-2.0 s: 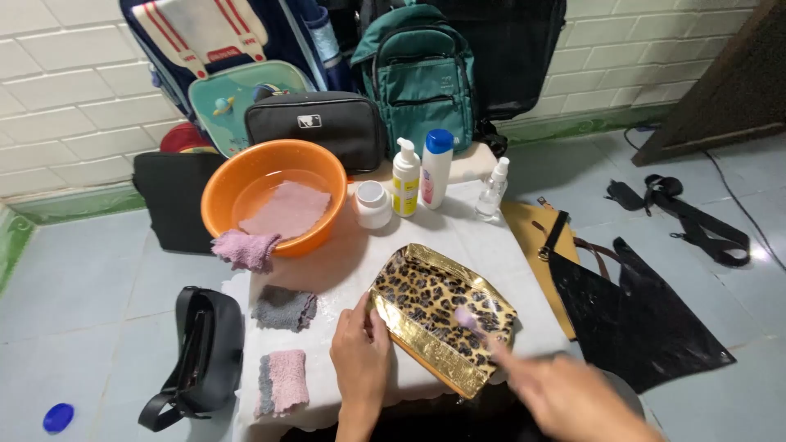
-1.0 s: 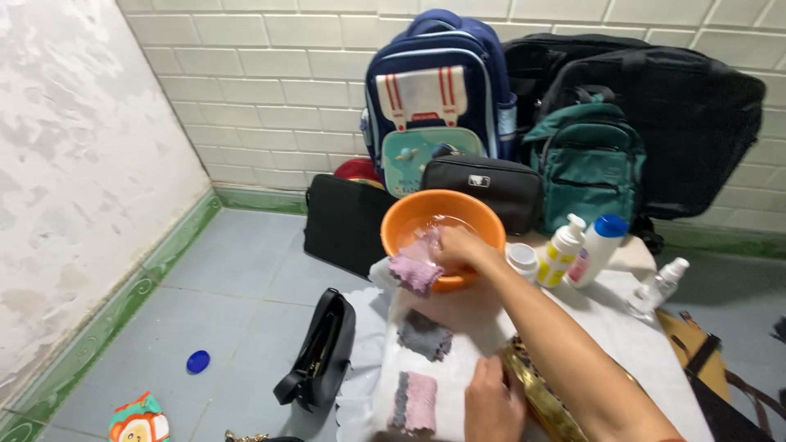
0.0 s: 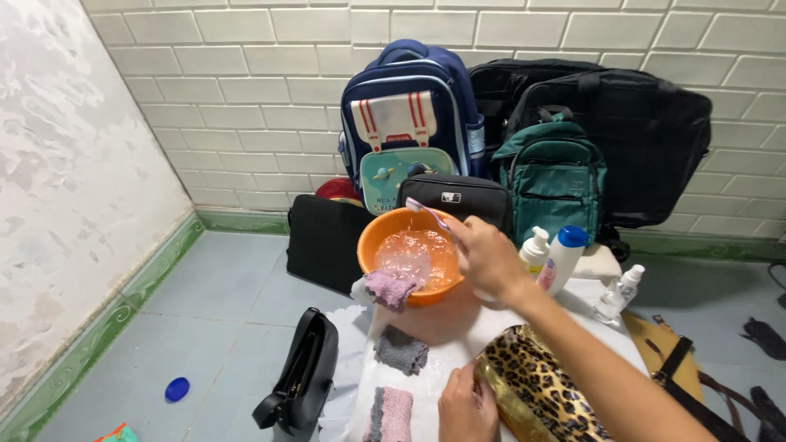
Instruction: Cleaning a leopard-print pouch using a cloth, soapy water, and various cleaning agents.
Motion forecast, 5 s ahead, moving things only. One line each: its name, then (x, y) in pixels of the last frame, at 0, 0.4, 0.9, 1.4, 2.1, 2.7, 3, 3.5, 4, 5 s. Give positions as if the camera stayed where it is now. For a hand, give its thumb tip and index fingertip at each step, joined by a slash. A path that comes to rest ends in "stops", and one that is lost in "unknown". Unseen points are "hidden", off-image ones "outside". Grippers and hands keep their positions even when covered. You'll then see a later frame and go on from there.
purple toothbrush: (447, 226) (446, 275) (504, 282) (591, 347) (606, 350) stops
pink and gray cleaning cloth: (386, 289) (386, 289) (386, 289) (386, 289) (386, 289) (440, 311) (524, 404) (487, 348) outside (520, 361)
gold-trimmed leopard-print pouch: (540, 390) (545, 410) (562, 415) (575, 408) (588, 394) (588, 394) (588, 394) (567, 401) (561, 392) (562, 408)
left hand: (485, 385)/(482, 364) (484, 386)/(481, 366) (485, 386)/(482, 364) (488, 387)/(484, 366) (413, 330)/(398, 310) (449, 314)/(453, 311) (512, 401)/(518, 406) (480, 368)/(473, 362) (475, 365)/(478, 362) (487, 361)/(476, 355)
right hand: (461, 245)/(445, 227) (457, 289)/(452, 282) (516, 297)/(506, 282) (598, 352)/(591, 343) (626, 368)/(623, 347) (572, 415)/(554, 378) (541, 419)/(522, 399) (506, 374)/(480, 347) outside (547, 390)/(509, 372)

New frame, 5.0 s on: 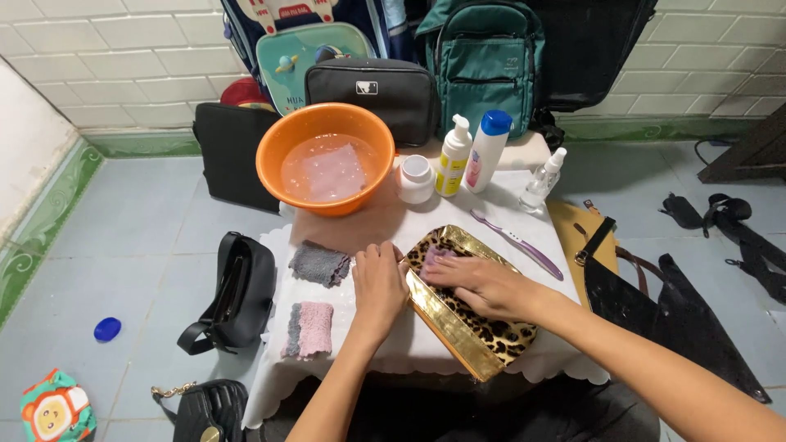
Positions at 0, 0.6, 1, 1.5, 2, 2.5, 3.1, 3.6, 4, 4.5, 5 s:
pink and gray cleaning cloth: (438, 260) (544, 427) (525, 264) (431, 241) (473, 270) (526, 320) (451, 230) (499, 266) (527, 316) (577, 352) (480, 339)
gold-trimmed leopard-print pouch: (470, 301) (470, 293) (465, 297) (475, 297) (471, 301) (471, 297) (457, 308) (460, 307) (453, 307) (458, 307) (458, 303)
left hand: (407, 265)/(396, 260) (403, 256)/(397, 253) (395, 264)/(408, 255) (409, 270)/(406, 248) (406, 261)/(410, 254) (399, 267)/(409, 251) (433, 240)/(438, 233) (447, 241)/(447, 239) (460, 242)/(447, 239) stops
right hand: (457, 287)/(421, 274) (561, 416)/(531, 409) (525, 304)/(517, 322) (411, 269)/(417, 238) (442, 292)/(458, 262) (513, 372)/(514, 316) (469, 249)/(436, 221) (507, 296)/(494, 274) (545, 354)/(526, 343) (605, 350)/(571, 316) (491, 384)/(463, 358)

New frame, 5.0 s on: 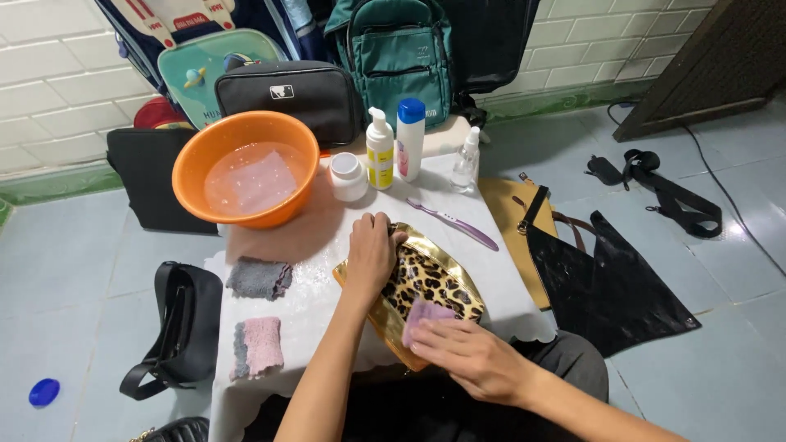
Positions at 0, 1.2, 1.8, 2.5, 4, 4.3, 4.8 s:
pink and gray cleaning cloth: (427, 322) (255, 183) (257, 172) (240, 164) (253, 178) (249, 169) (238, 161)
gold-trimmed leopard-print pouch: (414, 292) (390, 267) stops
left hand: (403, 232)/(386, 231) (241, 168)/(239, 182) (253, 179)/(258, 170) (240, 167)/(236, 159) (247, 179)/(250, 185) (245, 168)/(248, 168) (232, 165)/(239, 162)
right hand: (443, 363)/(412, 344) (253, 179)/(237, 157) (257, 170)/(262, 168) (248, 165)/(242, 151) (259, 167)/(269, 172) (267, 184)/(264, 179) (247, 169)/(240, 160)

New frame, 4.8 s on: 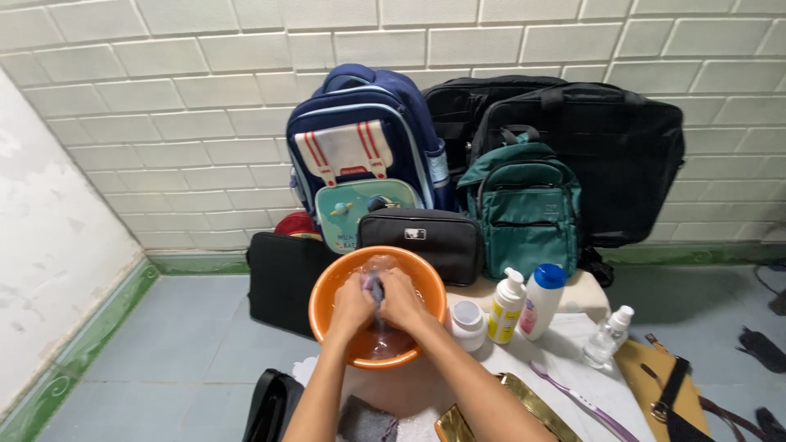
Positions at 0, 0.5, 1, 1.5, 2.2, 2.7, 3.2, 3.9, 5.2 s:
pink and gray cleaning cloth: (373, 289) (379, 287) (387, 290) (390, 289) (386, 294) (388, 278) (389, 293) (381, 297) (381, 302)
left hand: (368, 292)/(371, 287) (374, 286)/(369, 292) (383, 290)/(376, 293) (385, 292)/(387, 292) (387, 290)/(380, 296) (361, 254)/(371, 256) (394, 296)/(389, 270) (369, 288)/(355, 274) (380, 294)/(378, 299)
right hand: (383, 300)/(376, 289) (383, 291)/(394, 292) (392, 298)/(401, 292) (402, 296)/(397, 284) (398, 303)/(398, 299) (405, 254)/(394, 246) (386, 269)/(383, 259) (387, 307)/(389, 291) (400, 302)/(375, 284)

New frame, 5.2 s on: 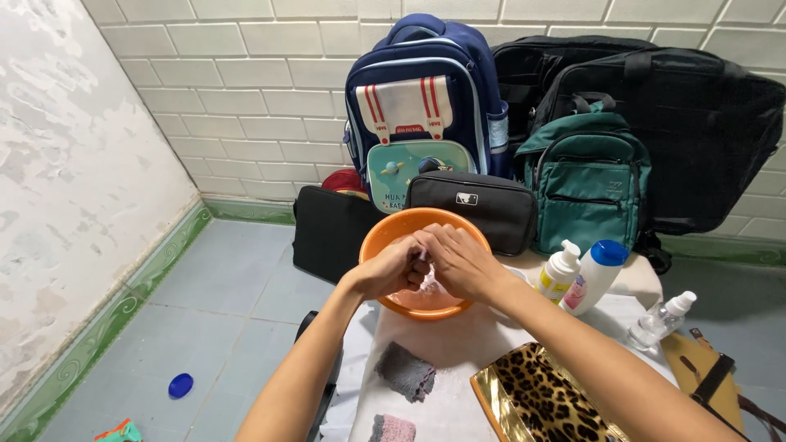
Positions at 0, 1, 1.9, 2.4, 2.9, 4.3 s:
pink and gray cleaning cloth: (424, 258) (425, 232) (418, 244) (345, 158) (323, 165) outside
left hand: (424, 250)/(421, 254) (428, 235)/(419, 249) (403, 241)/(408, 236) (350, 170)/(339, 177) (333, 173)/(339, 164) outside
right hand: (441, 260)/(419, 239) (435, 234)/(428, 211) (423, 251)/(426, 248) (424, 158)/(432, 180) (442, 136)/(423, 149) outside

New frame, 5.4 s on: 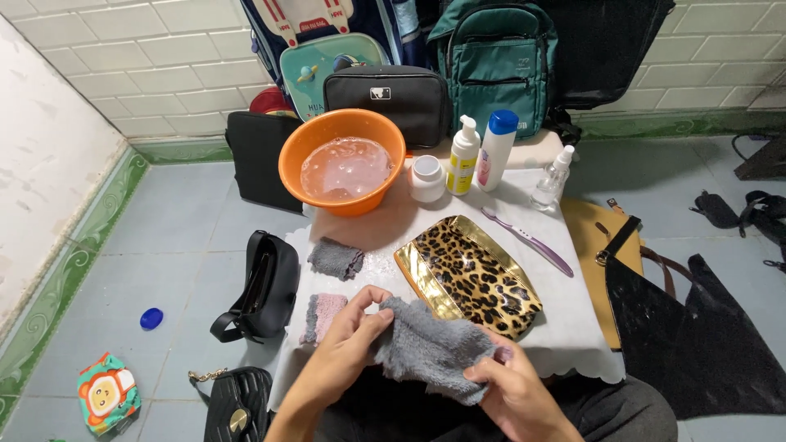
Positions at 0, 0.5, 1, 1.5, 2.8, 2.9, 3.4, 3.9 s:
pink and gray cleaning cloth: (435, 351) (445, 362) (448, 349) (463, 365) (444, 285) (469, 316) (420, 263) (488, 255)
left hand: (387, 312)/(397, 311) (414, 371)/(400, 319) (419, 370)/(421, 327) (417, 343)/(423, 350) (411, 283)/(410, 253) (415, 283)/(406, 249) (411, 283)/(402, 248) (407, 285)/(408, 254)
right hand: (468, 376)/(440, 328) (479, 349)/(462, 340) (482, 375)/(480, 319) (494, 346)/(478, 341) (466, 296)/(427, 283) (492, 334)/(463, 323) (428, 277)/(406, 266) (518, 255)/(481, 252)

